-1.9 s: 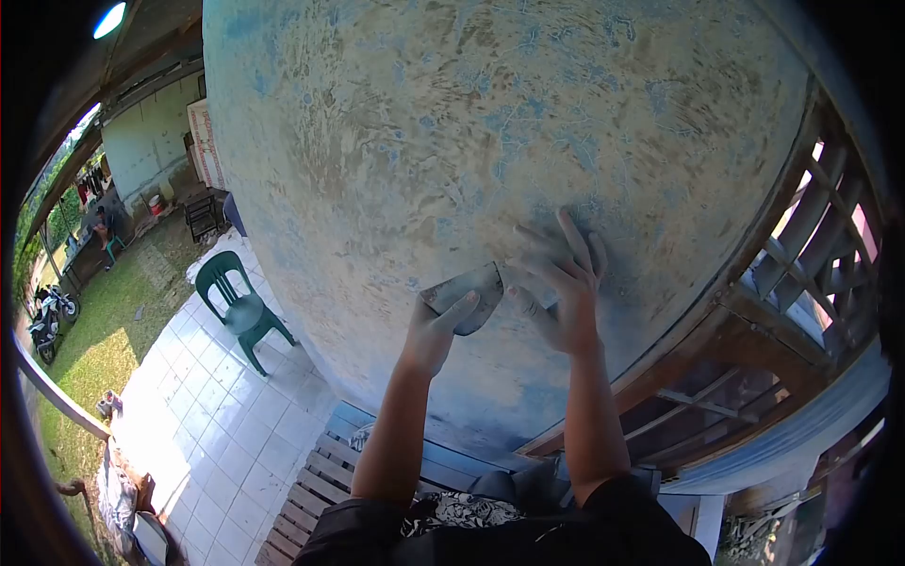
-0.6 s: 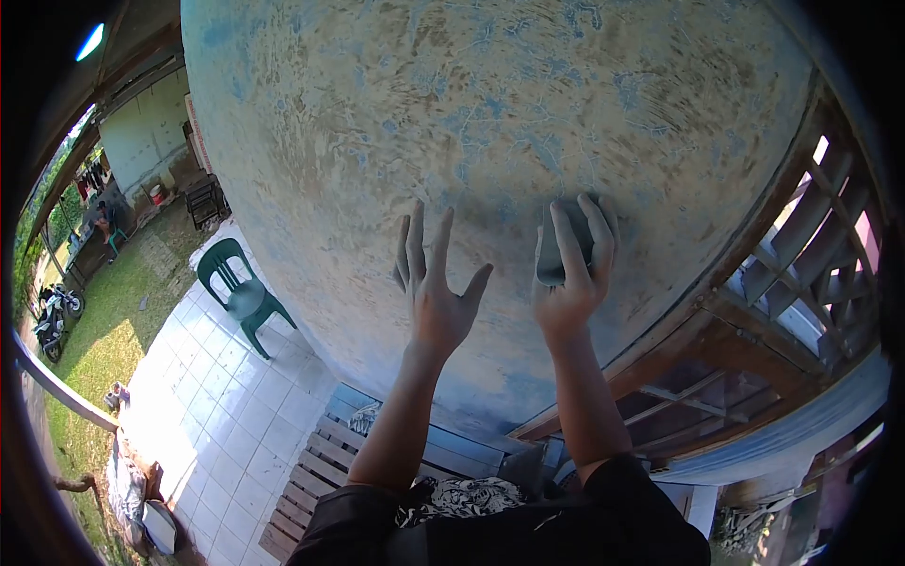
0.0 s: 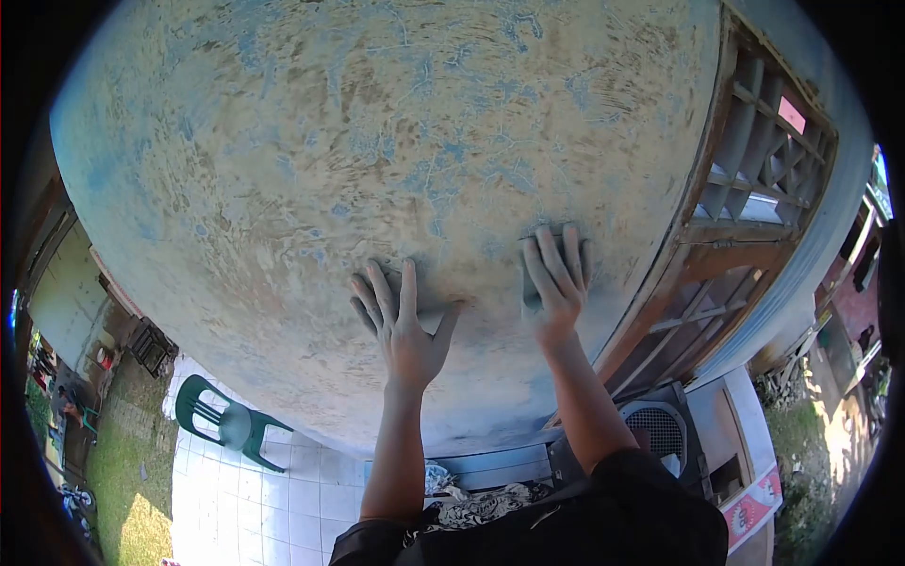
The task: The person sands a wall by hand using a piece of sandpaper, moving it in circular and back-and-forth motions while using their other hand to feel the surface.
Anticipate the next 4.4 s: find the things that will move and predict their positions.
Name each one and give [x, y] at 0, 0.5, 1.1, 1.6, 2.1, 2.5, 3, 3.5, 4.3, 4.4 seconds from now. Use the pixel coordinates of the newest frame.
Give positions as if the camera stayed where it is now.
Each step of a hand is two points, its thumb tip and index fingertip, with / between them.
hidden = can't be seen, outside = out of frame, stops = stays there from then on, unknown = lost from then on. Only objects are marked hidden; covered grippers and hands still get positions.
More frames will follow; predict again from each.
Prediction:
folded gray sandpaper: [547, 275] [510, 300] [487, 280] [514, 290] [493, 282] [498, 281] [516, 298] [503, 294] [519, 298] [514, 292]
right hand: [521, 264]/[525, 244] [493, 287]/[500, 266] [467, 280]/[462, 260] [494, 285]/[483, 264] [474, 279]/[466, 259] [476, 280]/[465, 260] [486, 291]/[481, 272] [481, 292]/[473, 272] [493, 298]/[486, 280] [491, 294]/[482, 276]

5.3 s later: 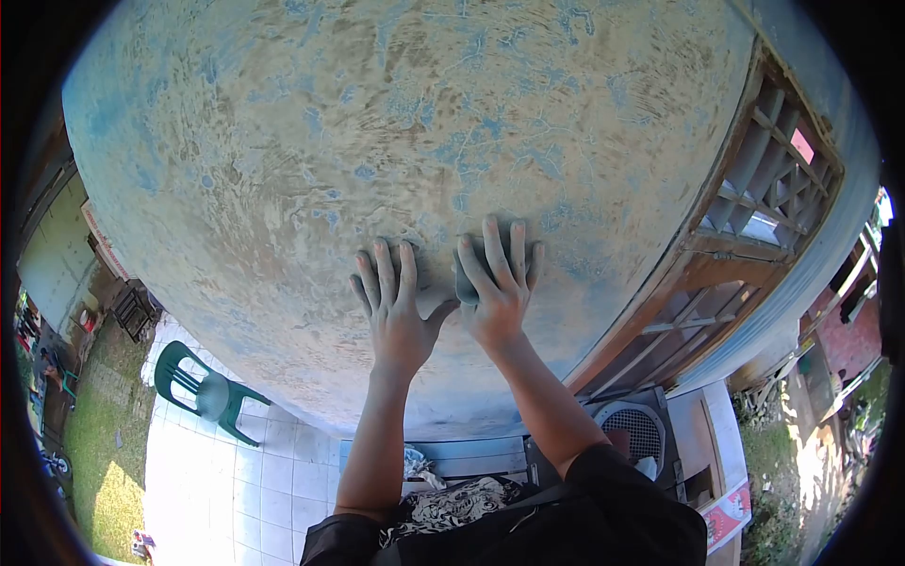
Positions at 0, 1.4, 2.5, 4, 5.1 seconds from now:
folded gray sandpaper: [485, 269] [475, 244] [488, 277] [486, 277] [464, 247]
right hand: [460, 270]/[457, 241] [445, 243]/[447, 217] [461, 274]/[461, 251] [461, 274]/[466, 250] [443, 255]/[437, 222]

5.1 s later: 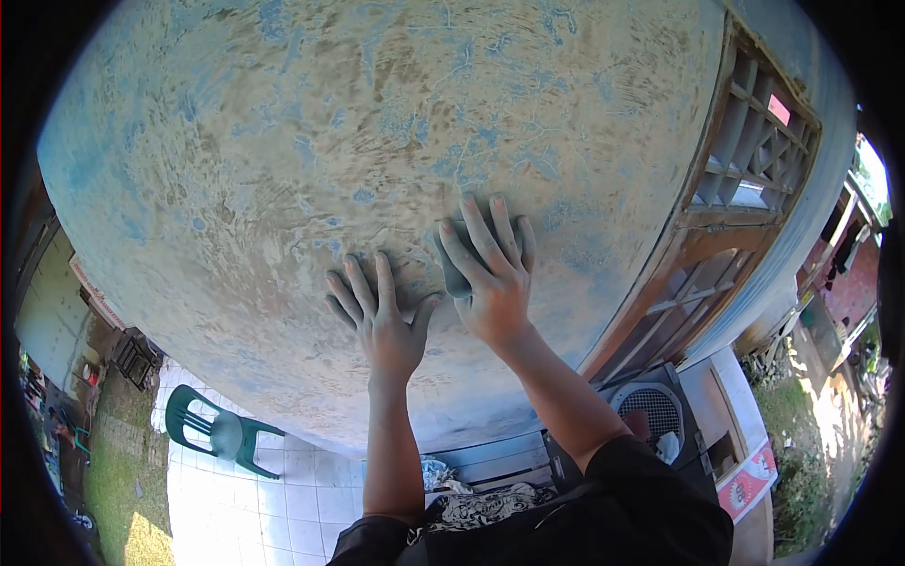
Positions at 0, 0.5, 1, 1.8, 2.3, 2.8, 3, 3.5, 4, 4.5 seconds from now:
folded gray sandpaper: [470, 258] [475, 272] [483, 283] [461, 243] [436, 285] [493, 274] [544, 231] [531, 235] [496, 255] [519, 249]
left hand: [435, 298]/[377, 256] [433, 299]/[372, 256] [431, 302]/[371, 260] [434, 301]/[373, 262] [431, 305]/[373, 266] [427, 310]/[359, 270] [436, 305]/[362, 267] [441, 304]/[362, 269] [436, 307]/[357, 273] [434, 314]/[362, 277]
right hand: [449, 268]/[440, 236] [450, 280]/[442, 252] [456, 285]/[453, 263] [434, 252]/[426, 225] [418, 288]/[407, 269] [474, 280]/[459, 265] [511, 225]/[516, 202] [501, 238]/[507, 205] [473, 264]/[462, 233] [483, 253]/[483, 224]

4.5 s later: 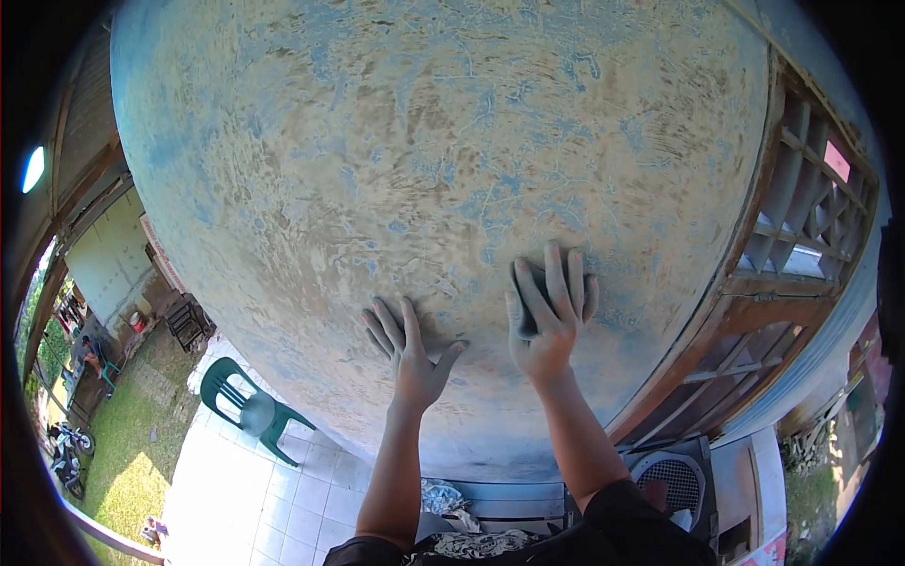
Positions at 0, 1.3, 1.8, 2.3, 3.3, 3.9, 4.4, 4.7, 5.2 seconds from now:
folded gray sandpaper: [543, 297] [495, 324] [485, 320] [513, 320] [505, 320] [491, 334] [507, 329] [512, 315] [543, 311]
left hand: [461, 345]/[399, 298] [410, 294]/[389, 250] [413, 294]/[390, 253] [413, 297]/[390, 255] [413, 298]/[391, 258] [414, 300]/[392, 261] stops
right hand: [509, 296]/[511, 268] [479, 312]/[484, 292] [485, 308]/[486, 283] [507, 308]/[517, 286] [488, 305]/[492, 281] [482, 323]/[478, 296] [499, 315]/[505, 293] [508, 301]/[512, 275] [542, 300]/[551, 272]

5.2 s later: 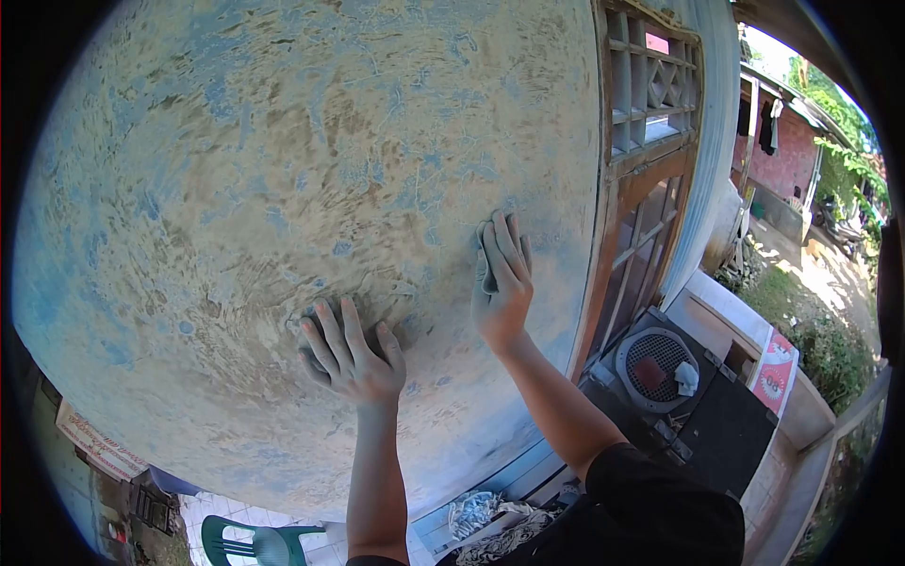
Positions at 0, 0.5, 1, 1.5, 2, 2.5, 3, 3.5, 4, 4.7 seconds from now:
folded gray sandpaper: [493, 262] [497, 270] [516, 263] [484, 288] [528, 288] [581, 260] [592, 272] [572, 273] [571, 272] [550, 273]
left hand: [376, 323]/[341, 298] [377, 323]/[339, 300] [378, 326]/[340, 300] [379, 326]/[339, 300] [400, 316]/[375, 280] [464, 267]/[477, 227] [476, 273]/[477, 237] [474, 280]/[477, 246] [477, 287]/[479, 255] [481, 298]/[478, 269]
right hand: [486, 255]/[483, 226] [478, 265]/[476, 238] [494, 261]/[494, 236] [466, 282]/[462, 255] [517, 281]/[522, 255] [564, 251]/[573, 233] [580, 264]/[584, 249] [563, 267]/[568, 252] [561, 263]/[561, 250] [546, 260]/[555, 242]

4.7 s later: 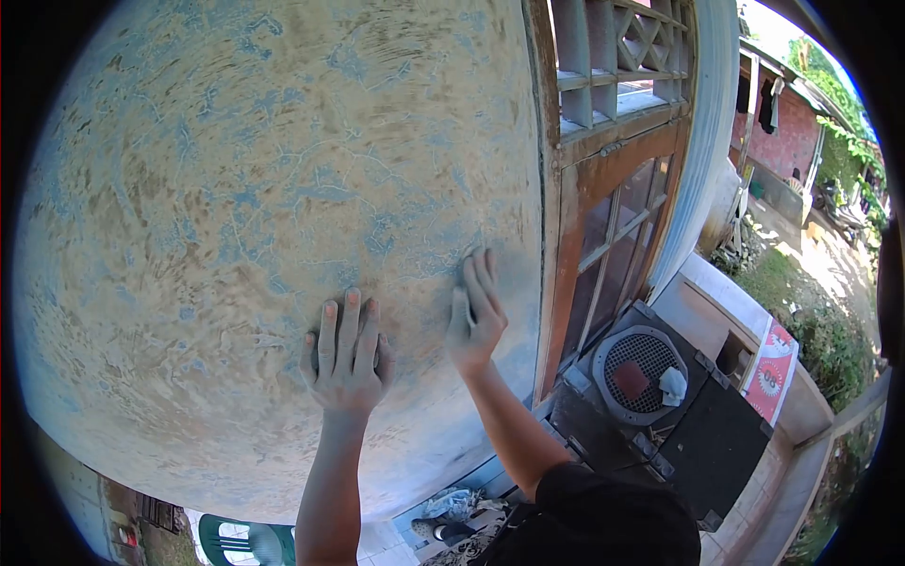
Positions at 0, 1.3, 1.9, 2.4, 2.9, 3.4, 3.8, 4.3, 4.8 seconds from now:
folded gray sandpaper: [472, 297] [518, 274] [506, 261] [540, 244] [502, 270] [465, 290] [491, 278] [496, 288] [472, 308]
left hand: [374, 337]/[369, 302] [382, 353]/[329, 322] [401, 361]/[330, 320] [370, 357]/[356, 306] [336, 318]/[358, 276] [337, 320]/[358, 278] [337, 321]/[358, 281] [338, 321]/[357, 277] [334, 325]/[334, 266]
right hand: [468, 280]/[479, 256] [503, 271]/[512, 246] [494, 255]/[506, 224] [529, 239]/[540, 214] [491, 261]/[501, 230] [452, 277]/[458, 244] [487, 264]/[498, 236] [489, 280]/[497, 252] [465, 296]/[465, 267]

